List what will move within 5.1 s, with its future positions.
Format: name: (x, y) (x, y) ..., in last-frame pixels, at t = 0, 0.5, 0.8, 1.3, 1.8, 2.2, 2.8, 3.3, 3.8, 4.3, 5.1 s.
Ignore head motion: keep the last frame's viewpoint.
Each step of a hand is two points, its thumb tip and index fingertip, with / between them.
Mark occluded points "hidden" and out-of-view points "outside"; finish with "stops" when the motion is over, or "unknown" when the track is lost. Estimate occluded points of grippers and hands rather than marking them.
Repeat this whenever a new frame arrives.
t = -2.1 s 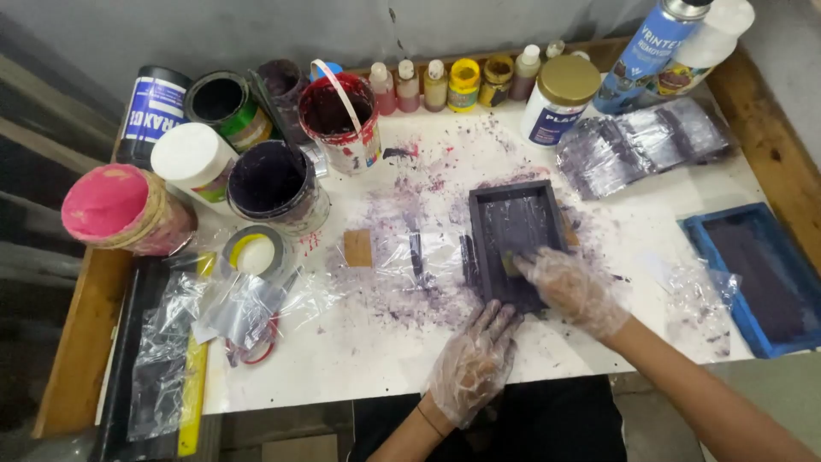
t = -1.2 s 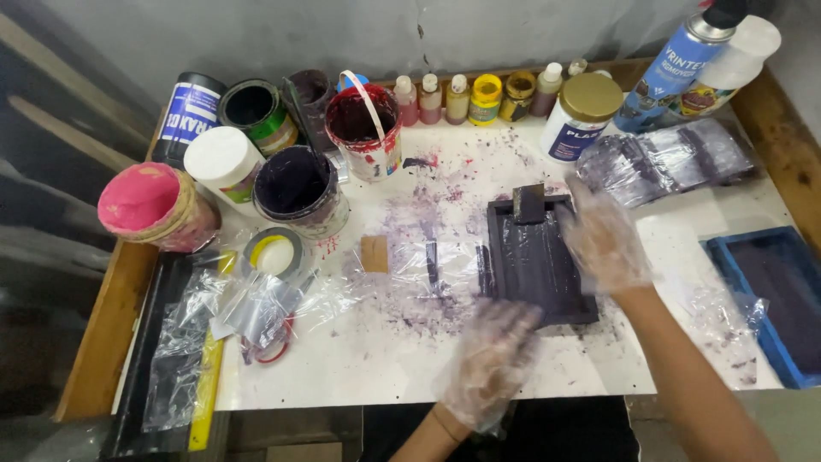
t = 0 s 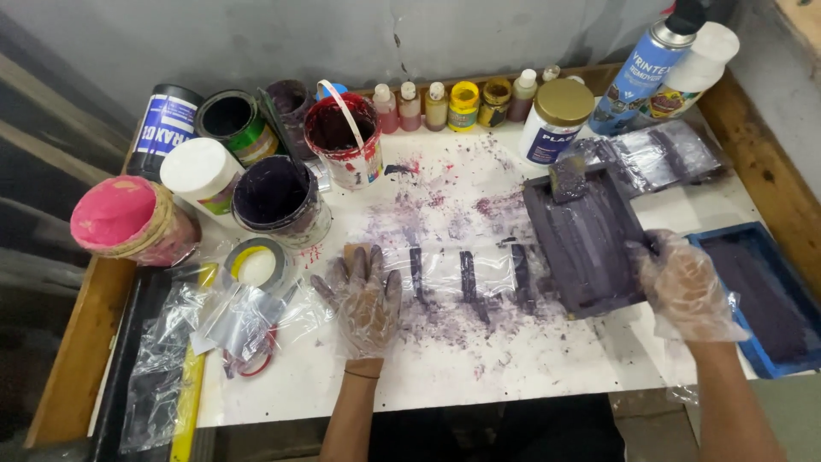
dark screen-printing frame: (588, 240) (503, 212) (460, 186) (451, 186) (457, 180) stops
clear plastic strip: (470, 272) (467, 271) (467, 265) (463, 264) (466, 270) (464, 268) (472, 281) (549, 266) (684, 161) (649, 154) (679, 141)
left hand: (395, 276)/(378, 249) (395, 267)/(379, 244) (384, 265)/(376, 238) (390, 260)/(377, 233) (386, 257)/(377, 238) (387, 252)/(379, 247) (390, 268)/(367, 239) (450, 253)/(434, 224) (588, 182)/(581, 165) (591, 159)/(587, 147) (590, 175)/(582, 152)
right hand: (636, 244)/(642, 238) (540, 187)/(535, 169) (481, 154)/(487, 143) (470, 163)/(463, 145) (540, 252)/(539, 235) (587, 235)/(584, 237) (555, 260)/(563, 235) (642, 238)/(647, 219) (780, 120)/(783, 102) (718, 108)/(729, 86) (758, 112)/(754, 109)

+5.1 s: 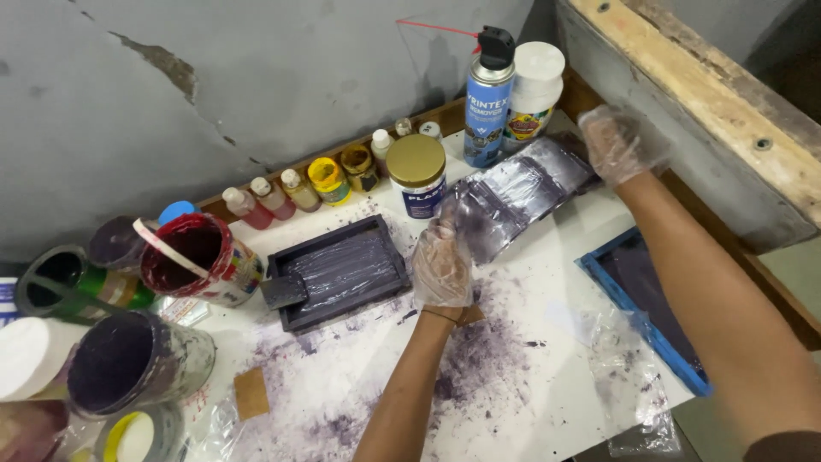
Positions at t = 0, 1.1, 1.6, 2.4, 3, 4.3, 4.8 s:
clear plastic strip: hidden (213, 441) outside (235, 432) (272, 407) (344, 375) (365, 352)
left hand: (465, 231)/(449, 211) outside outside outside/(161, 446) outside/(197, 445) (225, 433)/(228, 425) (308, 420)/(278, 399)
right hand: (607, 118)/(602, 116) outside/(179, 441) outside/(186, 461) outside/(202, 451) (236, 428)/(240, 409) (321, 359)/(318, 339) (388, 331)/(382, 322)

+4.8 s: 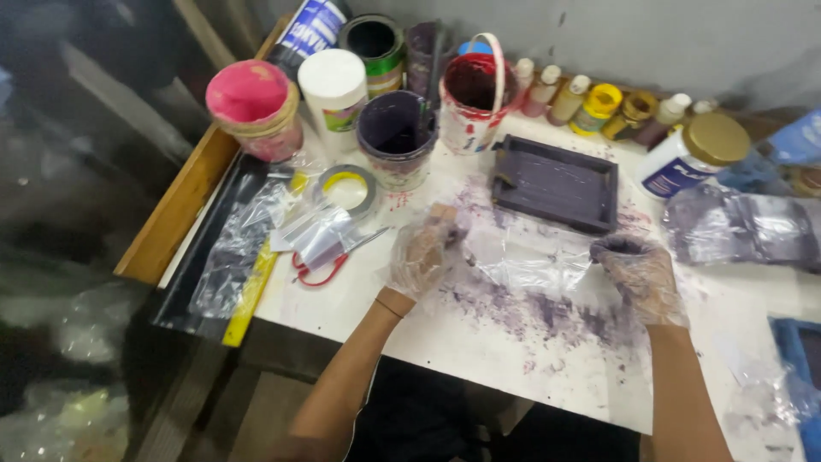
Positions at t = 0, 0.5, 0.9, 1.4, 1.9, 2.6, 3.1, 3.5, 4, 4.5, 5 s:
dark screen-printing frame: (555, 184) (555, 184) (555, 184) (555, 184) (555, 184) (555, 184) (555, 184) (555, 184) (556, 187) (500, 241) (488, 244)
clear plastic strip: (529, 263) (570, 253) (604, 269) (593, 261) (578, 251) (592, 245) (577, 247) (665, 230) (599, 237) (608, 245) (608, 245)
left hand: (489, 273)/(456, 246) (466, 223)/(459, 196) (534, 241)/(504, 223) (474, 231)/(473, 210) (466, 226)/(450, 205) (450, 211)/(445, 192) (467, 245)/(475, 225) (483, 248)/(495, 232) (465, 237)/(468, 197) (468, 221)/(466, 204) (461, 223)/(457, 199)
right hand: (594, 257)/(593, 248) (603, 256)/(602, 253) (604, 258)/(608, 246) (616, 243)/(626, 248) (613, 257)/(616, 252) (625, 265)/(630, 249) (627, 277)/(627, 255) (633, 228)/(622, 201) (637, 211)/(607, 203) (492, 300)/(474, 283) (449, 291)/(465, 292)

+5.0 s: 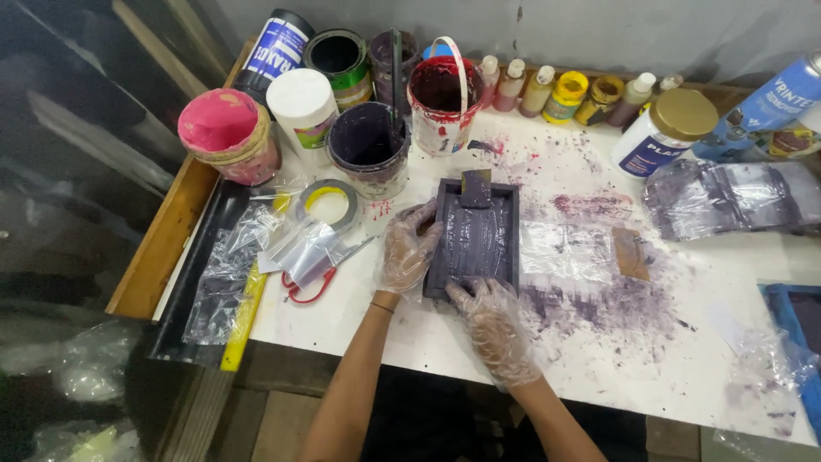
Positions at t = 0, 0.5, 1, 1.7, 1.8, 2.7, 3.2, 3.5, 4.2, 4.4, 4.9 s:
small ink-stained squeegee: (476, 189) (476, 189) (475, 187) (476, 205) (476, 207) (472, 213) (471, 179) (480, 180) stops
clear plastic strip: (545, 253) (545, 253) (545, 253) (545, 253) (545, 253) (545, 253) (545, 253) (527, 248) (552, 254) (555, 254) (542, 247)
left hand: (443, 223)/(437, 200) (439, 226)/(433, 198) (449, 227)/(447, 199) (443, 230)/(446, 201) (442, 230)/(445, 200) (442, 236)/(446, 201) (443, 231)/(443, 201) (442, 229)/(436, 197) (439, 236)/(428, 210) (439, 236)/(431, 222) (422, 233)/(421, 216)
right hand: (437, 292)/(454, 291) (450, 311)/(447, 282) (490, 192)/(479, 164) (496, 220)/(482, 211) (495, 221)/(483, 215) (486, 219)/(482, 209) (489, 187)/(492, 167) (535, 253)/(532, 242) (589, 280)/(587, 250) stops

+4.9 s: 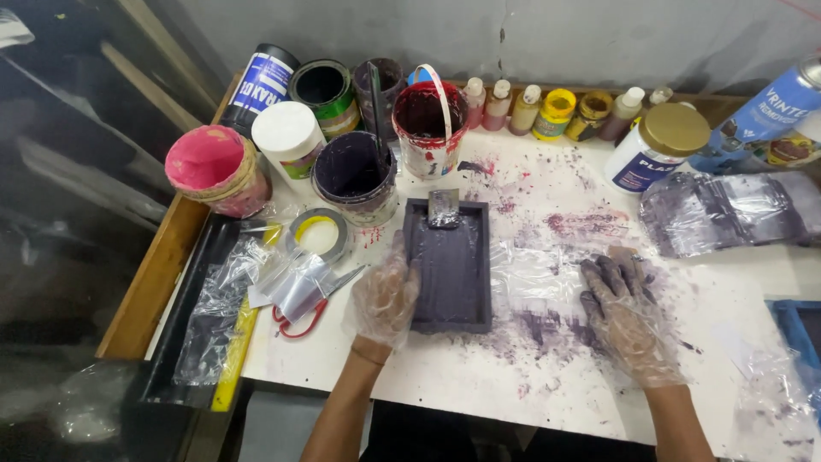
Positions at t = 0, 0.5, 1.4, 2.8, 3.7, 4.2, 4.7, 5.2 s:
dark screen-printing frame: (446, 267) (427, 295) (512, 272) (519, 268) (515, 267) (520, 269) (521, 269) (511, 273)
small ink-stained squeegee: (444, 208) (444, 208) (444, 208) (518, 209) (513, 250) (523, 333) (529, 215) (587, 179)
clear plastic strip: (526, 276) (525, 271) (577, 266) (453, 252) (453, 252) (453, 252) (453, 252) (459, 258)
left hand: (409, 261)/(406, 244) (386, 298)/(376, 257) (482, 273)/(469, 271) (509, 322)/(488, 269) (510, 323)/(488, 271) (502, 332)/(489, 277) (504, 323)/(489, 267) (459, 299)/(462, 247)
right hand: (587, 300)/(585, 269) (591, 298)/(588, 266) (587, 298)/(584, 266) (515, 213)/(504, 193) (527, 274)/(514, 268) (541, 318)/(525, 301) (514, 212)/(509, 189) (538, 281)/(555, 279)

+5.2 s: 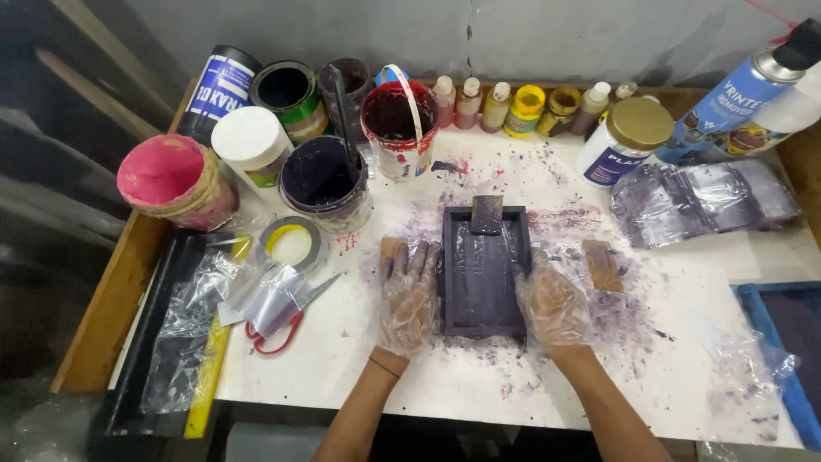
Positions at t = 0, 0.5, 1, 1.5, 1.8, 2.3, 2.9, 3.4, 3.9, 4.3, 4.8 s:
dark screen-printing frame: (486, 272) (499, 265) (571, 253) (542, 271) (541, 272) (539, 270) (546, 269) (545, 268) stops
small ink-stained squeegee: (486, 214) (486, 214) (486, 214) (486, 214) (486, 214) (486, 214) (553, 204) (536, 232) (537, 302) (544, 276) (542, 212)
clear plastic strip: (434, 261) (445, 263) (490, 268) (474, 266) stops
left hand: (435, 301)/(436, 249) (432, 287)/(439, 248) (424, 277)/(430, 244) (422, 279)/(430, 242) (421, 280)/(429, 243) (427, 288)/(427, 244) (548, 367)/(568, 336) (546, 370)/(561, 339) (539, 387)/(560, 350) (548, 379)/(564, 343) (468, 266)/(465, 249)
right hand: (513, 279)/(529, 275) (523, 267)/(535, 252) (605, 255)/(625, 233) (575, 271)/(590, 261) (572, 270)/(588, 259) (583, 262)/(596, 246) (544, 211)/(543, 195) (546, 241)/(532, 233) (551, 322)/(531, 297) (541, 270)/(532, 266) (567, 248)/(579, 228)

